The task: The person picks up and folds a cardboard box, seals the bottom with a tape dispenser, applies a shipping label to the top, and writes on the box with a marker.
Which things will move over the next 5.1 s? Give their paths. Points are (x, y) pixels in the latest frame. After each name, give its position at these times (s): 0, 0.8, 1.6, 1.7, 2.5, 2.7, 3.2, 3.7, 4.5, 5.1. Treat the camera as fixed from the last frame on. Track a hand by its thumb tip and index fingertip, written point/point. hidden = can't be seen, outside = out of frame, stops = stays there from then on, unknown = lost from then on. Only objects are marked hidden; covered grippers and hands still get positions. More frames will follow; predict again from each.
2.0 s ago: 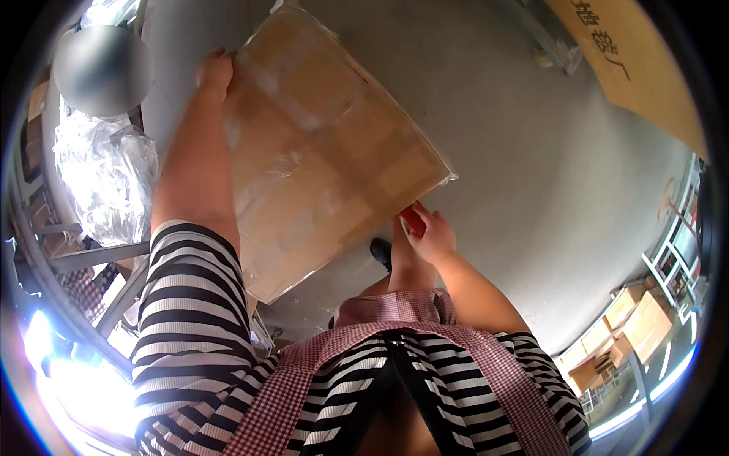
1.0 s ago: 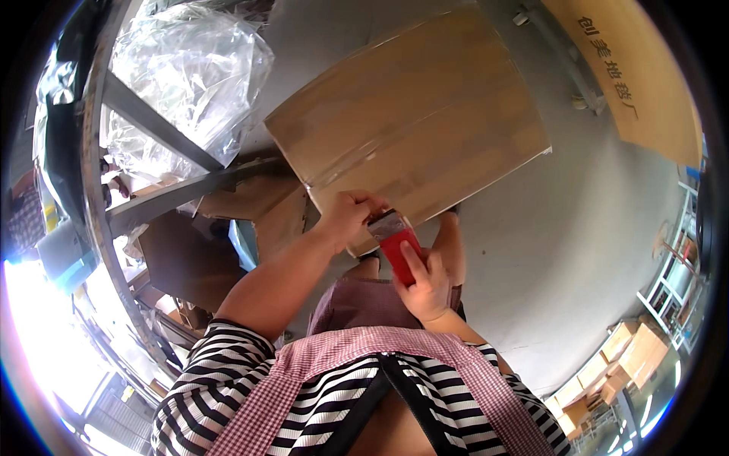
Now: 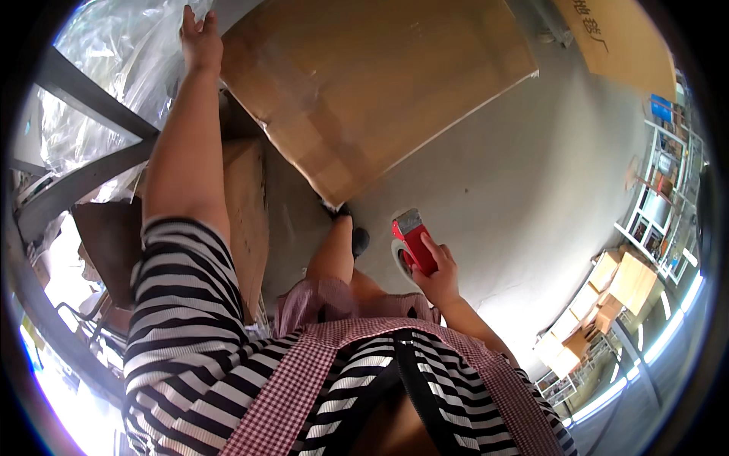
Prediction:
taped cardboard box: (370, 85) (370, 85) (370, 85) (370, 85) (370, 85) (370, 85) (370, 85) (370, 85) (370, 85) (378, 57)
red tape dispenser: (412, 245) (344, 253) (359, 245) (358, 243) (361, 260) (371, 265) (404, 262) (487, 288) (551, 157) (499, 140)
left hand: (227, 11)/(222, 12) (310, 202)/(324, 206) (220, 42)/(219, 51) (220, 42)/(220, 51) (278, 96)/(273, 99) (266, 111)/(281, 106) (375, 199)/(365, 199) (519, 215)/(499, 239) (537, 41)/(529, 45) (485, 25)/(476, 15)
right hand: (417, 266)/(424, 234) (353, 281)/(354, 250) (363, 270)/(364, 237) (363, 267)/(364, 235) (362, 262)/(372, 237) (378, 273)/(387, 250) (425, 277)/(418, 254) (479, 320)/(520, 278) (545, 176)/(562, 153) (507, 148)/(500, 129)

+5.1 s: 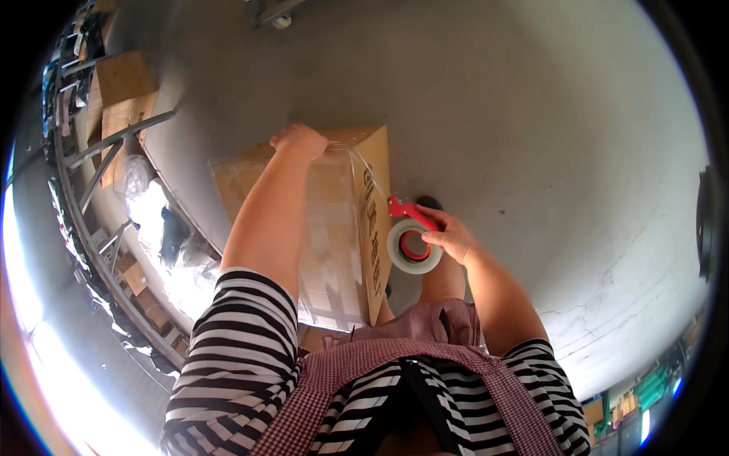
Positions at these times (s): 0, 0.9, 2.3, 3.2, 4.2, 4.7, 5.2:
taped cardboard box: (319, 222) (298, 203) (293, 197) (293, 183) (284, 190) (278, 168) (285, 205)
red tape dispenser: (413, 237) (331, 160) (395, 204) (397, 260) (408, 246) (387, 263) (388, 215)
left hand: (312, 147)/(306, 135) (324, 295)/(357, 292) (323, 271)/(328, 266) (284, 218)/(305, 218) (304, 255)/(334, 245) (281, 234)/(307, 238) (305, 270)/(325, 268)
right hand: (424, 239)/(418, 211) (337, 158)/(328, 134) (409, 203)/(395, 175) (409, 267)/(406, 234) (420, 253)/(409, 220) (399, 272)/(397, 235) (396, 210)/(381, 183)

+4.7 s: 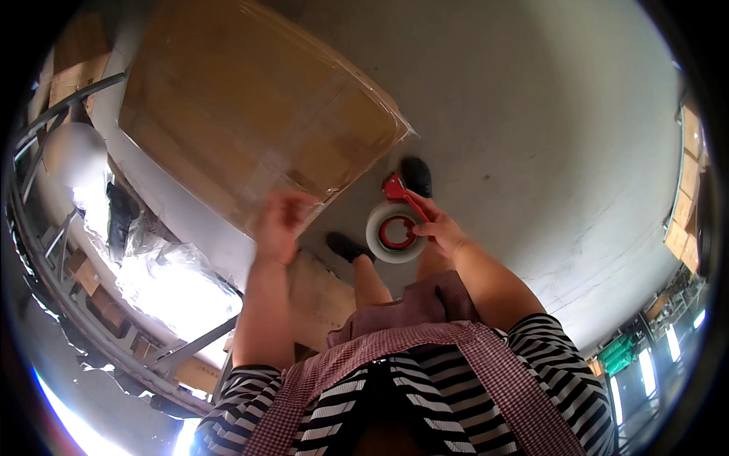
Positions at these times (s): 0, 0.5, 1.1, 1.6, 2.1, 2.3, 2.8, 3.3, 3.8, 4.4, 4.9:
taped cardboard box: (256, 114) (253, 165) (261, 150) (253, 146) (238, 160) stops
red tape dispenser: (398, 223) (401, 167) (442, 223) (392, 198) (414, 265) (435, 261) (251, 421) outside outside outside (355, 445)
left hand: (265, 192)/(299, 196) (287, 240)/(306, 237) (295, 173)/(343, 158) (302, 164)/(332, 160) (384, 188)/(399, 182) (406, 171)/(383, 134) (263, 398)/(273, 347) outside/(266, 449) (248, 446)/(249, 438) outside (365, 453)/(370, 452)
right hand: (415, 233)/(407, 191) (417, 159)/(394, 129) (456, 228)/(439, 197) (402, 190)/(369, 172) (425, 265)/(405, 238) (452, 264)/(435, 220) (295, 371)/(258, 315) (261, 404)/(248, 360) (271, 366)/(262, 329) (254, 321)/(254, 285) (300, 316)/(292, 283)

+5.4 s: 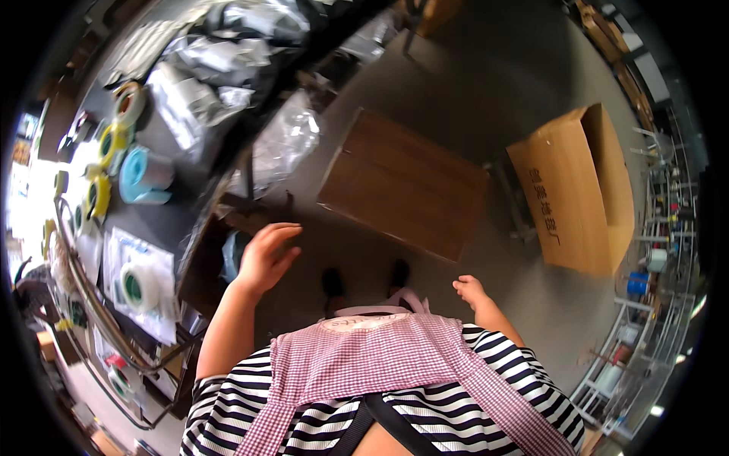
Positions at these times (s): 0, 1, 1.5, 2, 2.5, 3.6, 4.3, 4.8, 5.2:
taped cardboard box: (404, 185) (405, 191) (407, 205) (427, 199) (425, 176) (426, 174) (275, 180) stops
left hand: (291, 248)/(293, 230) (344, 166)/(318, 151) (339, 144)/(324, 131) (311, 200)/(315, 201) (311, 206)/(319, 205) (369, 215)/(352, 210) (227, 321)/(223, 315) (117, 282)/(118, 277) (139, 288)/(132, 279)
right hand: (452, 284)/(458, 281) (469, 183)/(485, 185) (463, 189)/(480, 187) (485, 211)/(500, 204) (430, 243)/(437, 212) (470, 229)/(476, 235) (425, 187)/(429, 169) (145, 276)/(146, 254) (152, 270)/(149, 256)

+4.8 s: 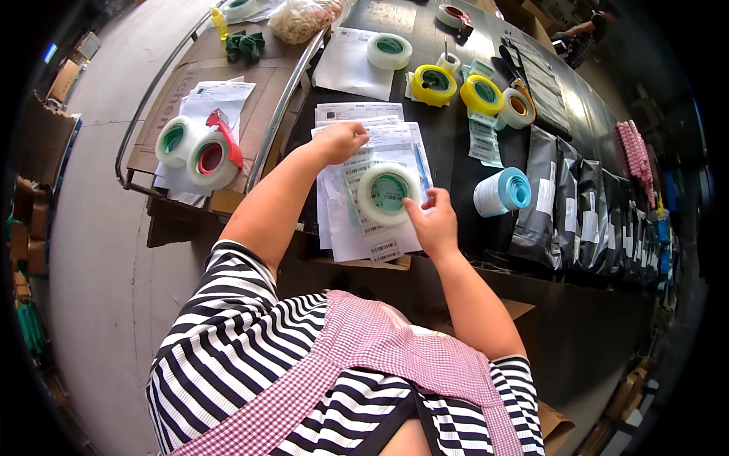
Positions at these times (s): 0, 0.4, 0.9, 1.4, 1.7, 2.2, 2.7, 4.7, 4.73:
clear tape roll with green core: (388, 194) (399, 208) (393, 215) (390, 195) stops
white shipping label: (382, 160) (384, 172) (381, 166) (370, 131) (384, 155) (395, 172) (369, 138) (388, 170) (386, 176)
left hand: (363, 139)/(363, 134) (364, 173)/(366, 157) (365, 168)/(359, 159) (350, 135)/(347, 122) (363, 155)/(361, 135) (346, 151)/(348, 145) (343, 137)/(338, 139) (368, 198)/(369, 198) (367, 198)/(368, 198)
right hand: (412, 206)/(429, 198) (416, 210)/(423, 200) (413, 214)/(421, 200) (407, 194)/(420, 187) (416, 152)/(420, 155) (430, 174)/(427, 175) (404, 228)/(403, 211) (410, 195)/(410, 184) (407, 196)/(412, 182)

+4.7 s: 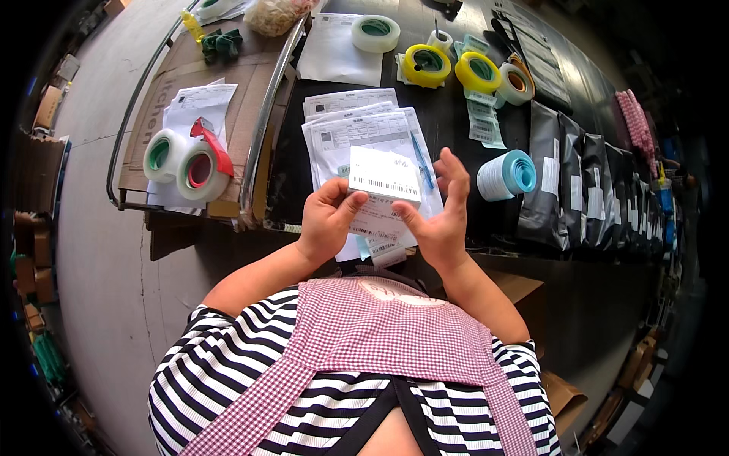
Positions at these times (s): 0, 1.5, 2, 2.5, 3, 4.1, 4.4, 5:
white shipping label: (384, 173) (392, 215) (371, 234) (471, 251) (506, 323) (488, 352) (490, 348) (491, 347)
shipping label with blue backing: (379, 220) (336, 185) (348, 174) (354, 173) (354, 173) hidden hidden hidden
left hand: (365, 198)/(366, 197) (326, 178)/(327, 167) (349, 182)/(322, 152) (432, 251)/(439, 264) (503, 304)/(508, 312) (490, 344)/(493, 324) stops
right hand: (408, 194)/(412, 176) (413, 209)/(393, 209) (400, 233)/(393, 235) (478, 283)/(507, 261) (488, 343)/(518, 340) (490, 357)/(486, 362) stops

